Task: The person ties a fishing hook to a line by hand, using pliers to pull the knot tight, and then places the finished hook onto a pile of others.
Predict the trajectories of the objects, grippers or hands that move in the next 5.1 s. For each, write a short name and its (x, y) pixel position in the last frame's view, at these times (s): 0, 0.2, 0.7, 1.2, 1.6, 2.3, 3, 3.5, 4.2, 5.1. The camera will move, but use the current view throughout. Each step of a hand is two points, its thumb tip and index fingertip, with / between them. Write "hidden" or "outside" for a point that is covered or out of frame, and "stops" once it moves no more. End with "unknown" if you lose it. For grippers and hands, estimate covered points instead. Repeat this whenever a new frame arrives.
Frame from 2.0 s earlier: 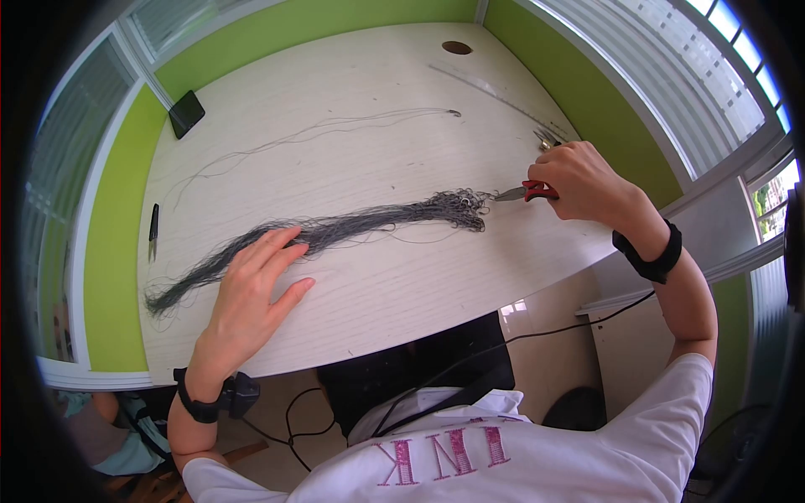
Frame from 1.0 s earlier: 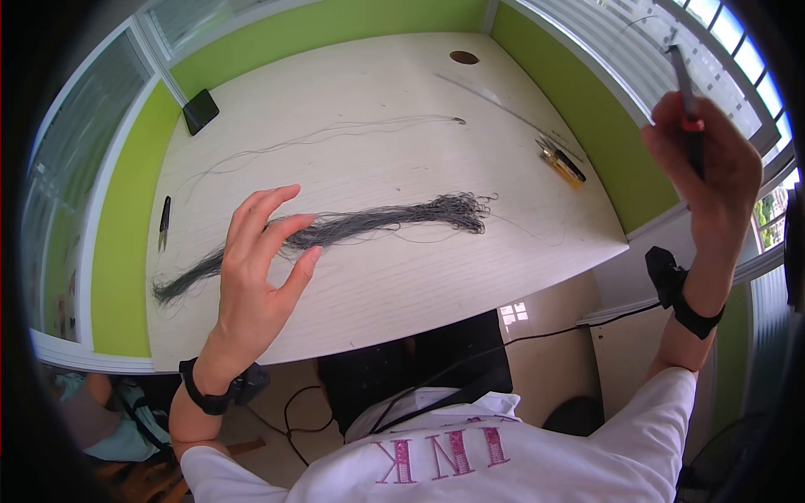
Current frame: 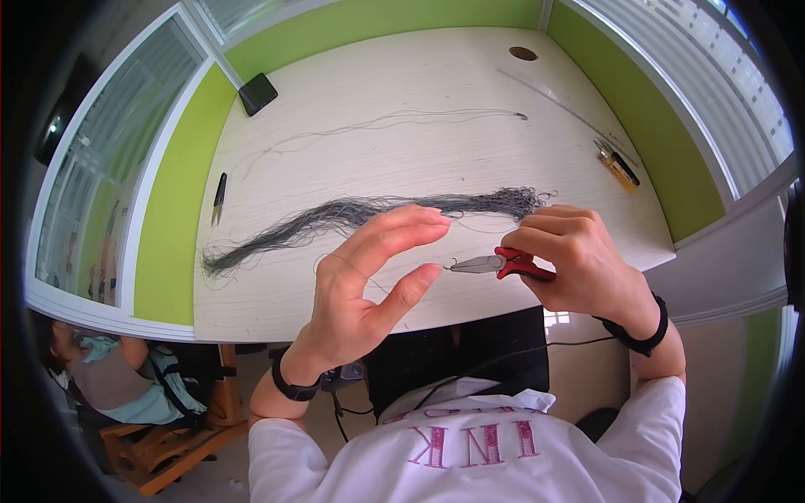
red and black pliers: (506, 263) (509, 258) (503, 257) (502, 257) (507, 256) (484, 260) (488, 262) (495, 281) (479, 276) (484, 281)
fishing hook with thin line: (450, 264) (454, 260) (445, 257) (405, 276) (379, 288) (452, 304) (455, 276) (431, 270) (459, 288) (437, 262)
left hand: (424, 259)/(435, 229) (423, 246)/(451, 252) (228, 296)/(294, 390) (402, 250)/(412, 267) (404, 337)/(395, 365) (390, 263)/(410, 325) (442, 285)/(442, 274) (418, 278)/(417, 273) (445, 293)/(446, 281) (428, 277)/(425, 267)
right hand: (522, 261)/(517, 250) (525, 257)/(520, 246) (523, 253)/(516, 241) (521, 260)/(515, 247) (513, 269)/(514, 255) (458, 316)/(472, 295) (471, 291)/(479, 274) (476, 307)/(479, 289) (475, 296)/(479, 278) (495, 285)/(500, 273)

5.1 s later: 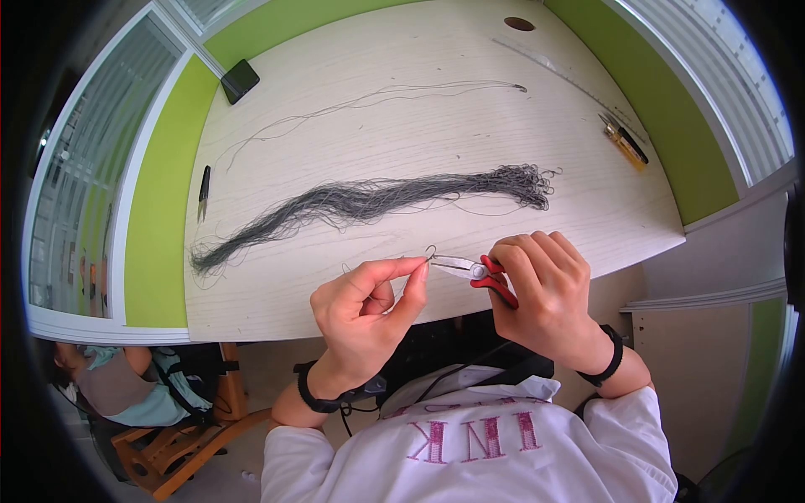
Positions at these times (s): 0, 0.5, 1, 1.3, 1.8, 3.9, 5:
red and black pliers: (483, 272) (480, 272) (480, 274) (483, 273) (532, 232) (542, 242) (581, 123)
fishing hook with thin line: (430, 253) (428, 254) (431, 254) (432, 253) (487, 211) (499, 216) (545, 100)
left hand: (420, 270)/(416, 260) (419, 268)/(413, 259) (420, 269)/(414, 260) (420, 271)/(416, 262) (432, 305)/(409, 328) (457, 302)/(433, 336) (238, 218)/(268, 271)
right hand: (496, 275)/(501, 264) (497, 277)/(498, 264) (497, 282)/(495, 265) (496, 282)/(496, 265) (520, 241)/(542, 231) (532, 253)/(549, 249) (585, 139)/(596, 140)

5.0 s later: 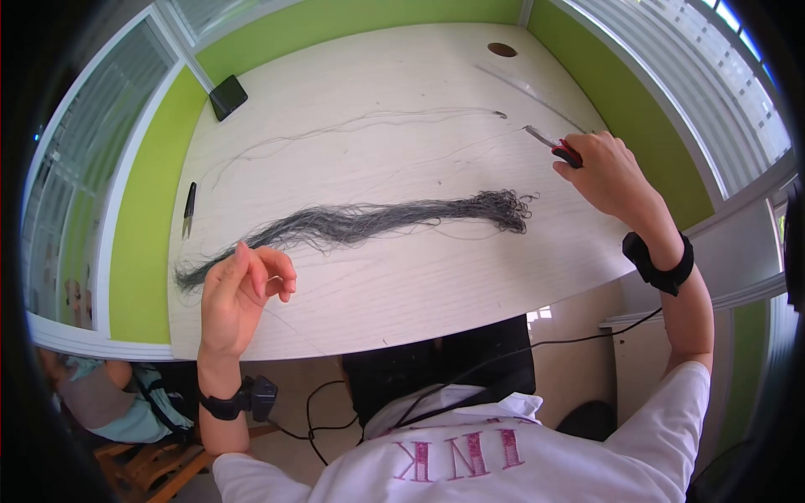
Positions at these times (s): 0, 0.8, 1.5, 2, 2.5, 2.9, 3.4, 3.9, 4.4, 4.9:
red and black pliers: (558, 150) (527, 118) (522, 114) (523, 114) (532, 116) (559, 155) (544, 180) (536, 177) (541, 198) (655, 129)
fishing hook with thin line: (525, 128) (499, 113) (494, 112) (498, 113) (502, 114) stops
fishing hook with thin line: hidden hidden hidden hidden hidden hidden (535, 195) (531, 198) (521, 235) (615, 152)
left hand: (229, 239)/(257, 292) (226, 143)/(220, 165) (230, 142)/(225, 162) (231, 141)/(227, 160) (232, 141)/(228, 157) (223, 136)/(216, 140) (339, 294)/(338, 290) (408, 314)/(410, 311) (448, 274)/(454, 231) (386, 236)/(386, 229)
right hand: (562, 165)/(573, 165) (540, 139)/(545, 131) (541, 127)/(539, 123) (541, 125)/(542, 123) (552, 126)/(552, 126) (570, 193)/(578, 173) (551, 197)/(551, 175) (540, 197)/(541, 174) (531, 241)/(532, 214) (629, 172)/(631, 148)

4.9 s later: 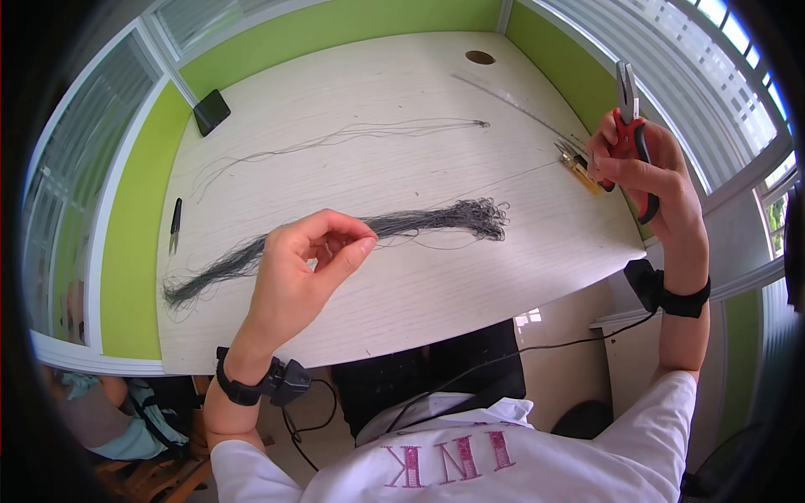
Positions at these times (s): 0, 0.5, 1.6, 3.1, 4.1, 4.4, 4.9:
red and black pliers: (630, 130) (574, 204) (441, 265) (476, 294) (478, 286) stops
fishing hook with thin line: (589, 156) (546, 236) (435, 299) (423, 283) stops
left hand: (363, 249)/(363, 242) (207, 281)/(202, 260) (421, 295)/(423, 293) (411, 296)/(406, 291) (413, 297)/(415, 292) stops
right hand: (604, 174)/(606, 150) (557, 244)/(562, 219) (452, 294)/(445, 265) (491, 304)/(493, 282) (492, 292)/(502, 276) (496, 294)/(502, 279) (502, 292)/(504, 274)

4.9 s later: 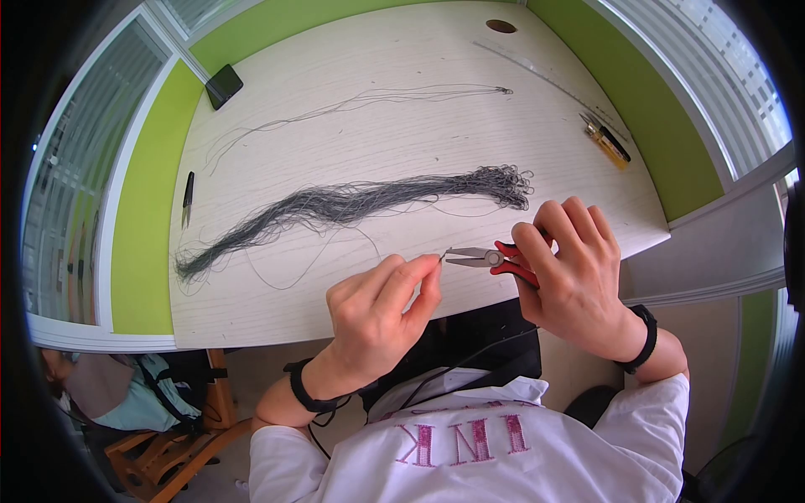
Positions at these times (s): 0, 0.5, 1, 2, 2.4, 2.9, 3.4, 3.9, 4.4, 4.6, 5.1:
red and black pliers: (501, 259) (494, 262) (496, 264) (538, 242) (528, 243) (535, 200) (535, 200) (640, 137) (526, 199) (505, 216) (448, 202)
fishing hook with thin line: (445, 253) (444, 253) (446, 255) (484, 223) (478, 223) (489, 182) (488, 182) (514, 271) (420, 235) (420, 235) (432, 249)
left hand: (430, 268)/(430, 264) (430, 269)/(427, 264) (430, 272)/(430, 262) (440, 371)/(414, 402) (437, 408)/(424, 440) (455, 287)/(424, 353) unknown
right hand: (524, 264)/(526, 245) (515, 264)/(522, 251) (514, 270)/(523, 255) (540, 256)/(554, 243) (527, 254)/(541, 239) (540, 211)/(549, 202) (541, 211)/(552, 206) (616, 128)/(632, 149) (538, 211)/(547, 200) (515, 225)/(525, 213) (436, 250)/(430, 241)

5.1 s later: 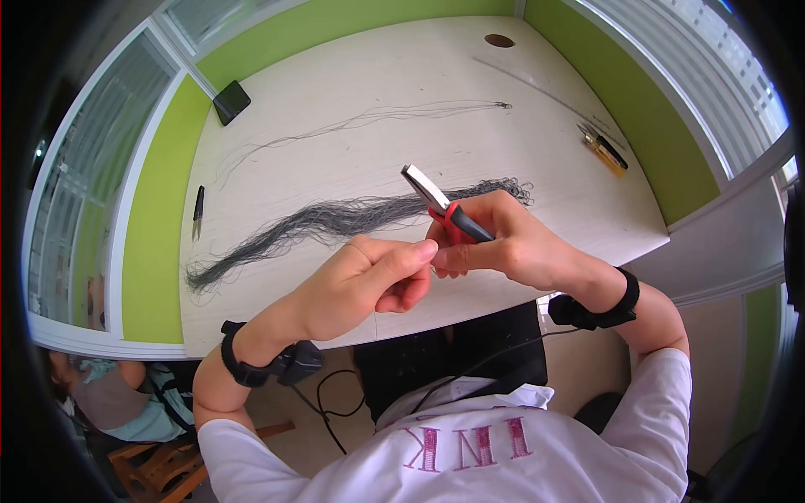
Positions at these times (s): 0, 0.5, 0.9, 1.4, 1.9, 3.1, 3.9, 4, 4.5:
red and black pliers: (450, 214) (533, 92) (501, 80) (493, 65) (514, 155) (453, 188) (449, 162) (445, 166) (437, 168)
fishing hook with thin line: (436, 260) (522, 123) (503, 106) stops
left hand: (428, 244)/(412, 305) (316, 200)/(329, 249) (248, 132)/(250, 146) (250, 140)/(248, 148) (281, 133)/(277, 135) (414, 218)/(412, 207) (419, 216)/(416, 211) (419, 215)/(417, 209) (414, 201)/(411, 200)
right hand: (440, 259)/(434, 251) (525, 121)/(535, 132) (501, 101)/(507, 103) (493, 91)/(497, 91) (525, 178)/(522, 168) (461, 211)/(464, 202) (459, 200)/(458, 197) (457, 202)/(455, 198) (444, 206)/(447, 203)

